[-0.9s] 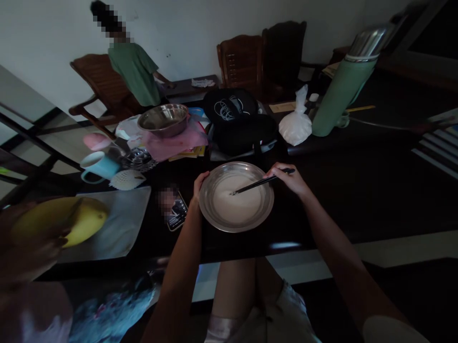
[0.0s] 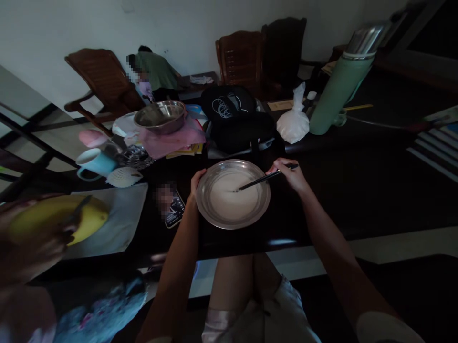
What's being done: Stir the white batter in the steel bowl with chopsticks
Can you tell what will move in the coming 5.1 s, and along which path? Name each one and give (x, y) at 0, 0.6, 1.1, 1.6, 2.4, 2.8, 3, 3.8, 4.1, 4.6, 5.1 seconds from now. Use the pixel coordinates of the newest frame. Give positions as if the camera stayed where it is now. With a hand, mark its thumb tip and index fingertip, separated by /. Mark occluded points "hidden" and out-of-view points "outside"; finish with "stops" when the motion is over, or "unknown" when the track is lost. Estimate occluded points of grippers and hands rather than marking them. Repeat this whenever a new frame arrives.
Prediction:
pair of black chopsticks: (266, 178) (256, 184) (261, 178) (269, 179) (265, 181) (265, 181) (260, 180) (262, 179) (257, 183) (264, 179) (266, 182)
right hand: (272, 163)/(271, 174) (266, 170)/(264, 178) (270, 165)/(269, 174) (274, 162)/(272, 174) (270, 164)/(269, 176) (270, 165)/(269, 176) (268, 167)/(267, 175) (269, 165)/(268, 175) (266, 171)/(265, 178) (270, 164)/(269, 174) (270, 165)/(270, 177)

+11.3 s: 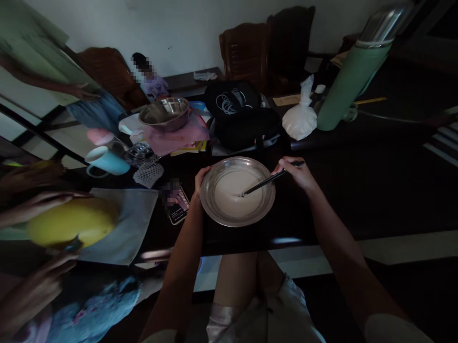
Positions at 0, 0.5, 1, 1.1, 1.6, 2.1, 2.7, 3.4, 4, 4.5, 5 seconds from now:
pair of black chopsticks: (273, 178) (265, 180) (270, 175) (272, 178) (265, 179) (272, 175) (264, 179) (266, 183) (269, 176) (270, 180) (264, 182)

